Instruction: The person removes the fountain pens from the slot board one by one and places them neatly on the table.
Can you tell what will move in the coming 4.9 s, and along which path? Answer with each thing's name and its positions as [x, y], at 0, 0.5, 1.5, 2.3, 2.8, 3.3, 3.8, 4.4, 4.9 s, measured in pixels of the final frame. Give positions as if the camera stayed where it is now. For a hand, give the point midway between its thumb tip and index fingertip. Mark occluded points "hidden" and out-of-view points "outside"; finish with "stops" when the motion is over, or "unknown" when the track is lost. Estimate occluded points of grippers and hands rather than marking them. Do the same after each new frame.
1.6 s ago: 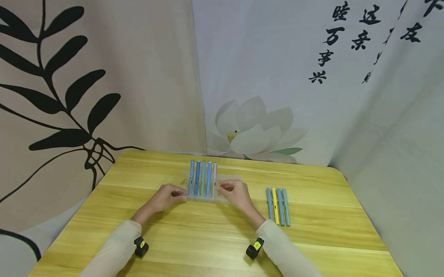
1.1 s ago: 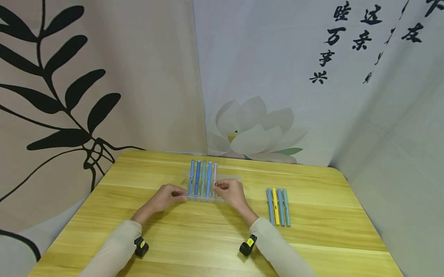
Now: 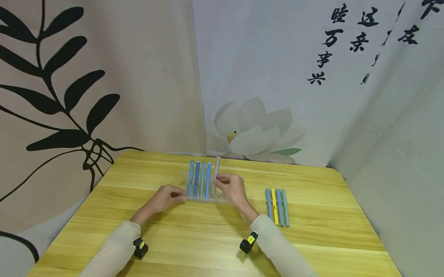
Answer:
pale pink fountain pen: [216, 175] [222, 174] [247, 179] [274, 183] [289, 190] [294, 198] [295, 205] [293, 208] [292, 209]
right hand: [210, 179] [216, 178] [241, 183] [268, 188] [284, 193] [289, 202] [290, 207] stops

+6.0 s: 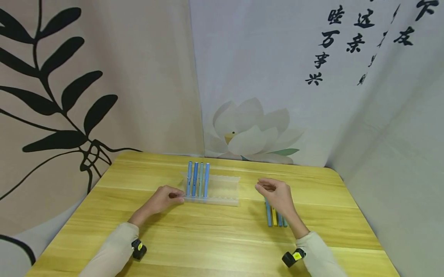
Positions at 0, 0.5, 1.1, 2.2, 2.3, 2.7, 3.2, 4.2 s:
light blue fountain pen: [207, 180] [207, 180] [207, 180] [207, 180] [207, 180] [208, 175] [218, 174] [250, 176]
right hand: [252, 183] [229, 182] [208, 186] [201, 187] [201, 186] [203, 180] [213, 178] [244, 179]

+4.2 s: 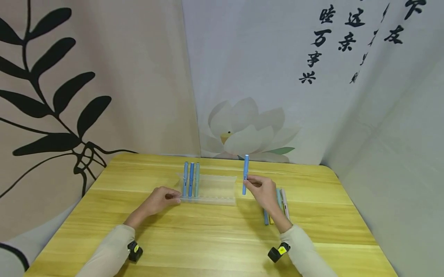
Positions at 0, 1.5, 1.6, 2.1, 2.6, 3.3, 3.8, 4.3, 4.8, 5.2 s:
light blue fountain pen: [246, 175] [293, 192] [294, 194] [295, 203] [294, 206] stops
right hand: [240, 179] [289, 195] [290, 197] [291, 205] [290, 208] [286, 196] [266, 184] [240, 181] [214, 185] [202, 187]

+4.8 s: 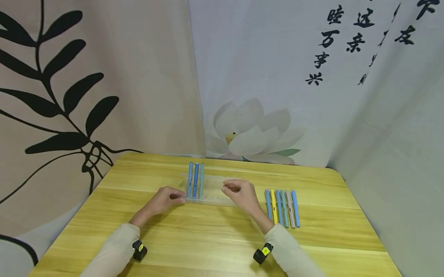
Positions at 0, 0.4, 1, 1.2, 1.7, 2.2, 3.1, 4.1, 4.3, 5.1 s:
pale green fountain pen: [202, 180] [202, 180] [202, 180] [202, 180] [202, 180] [203, 177] [218, 175] [247, 178] [254, 179] [280, 184]
right hand: [218, 185] [207, 187] [199, 185] [197, 185] [196, 186] [197, 180] [213, 178] [242, 181] [249, 181] [275, 186]

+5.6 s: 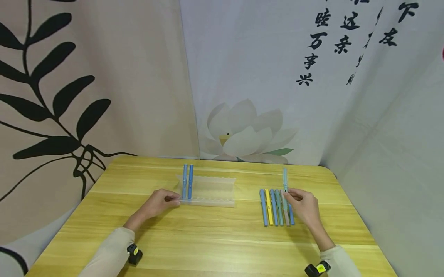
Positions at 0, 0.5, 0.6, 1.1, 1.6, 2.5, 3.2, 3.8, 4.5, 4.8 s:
pale green fountain pen: [286, 189] [296, 195] [297, 197] [298, 203] [298, 207] stops
right hand: [281, 190] [292, 196] [293, 197] [294, 204] [294, 206] [286, 192] [256, 186] [232, 185] [206, 188] [198, 188]

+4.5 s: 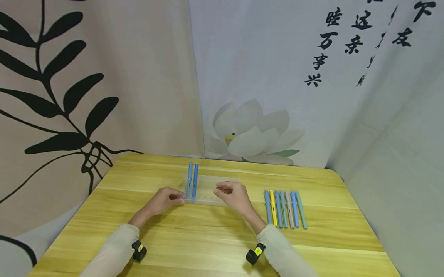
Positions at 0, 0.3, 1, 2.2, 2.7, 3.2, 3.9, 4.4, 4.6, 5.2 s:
dark blue fountain pen: [195, 180] [195, 180] [195, 180] [196, 178] [203, 175] [212, 176] [231, 180] [251, 183] [258, 183] [276, 187]
right hand: [210, 188] [203, 187] [191, 186] [191, 183] [197, 179] [207, 181] [226, 184] [246, 186] [253, 187] [272, 191]

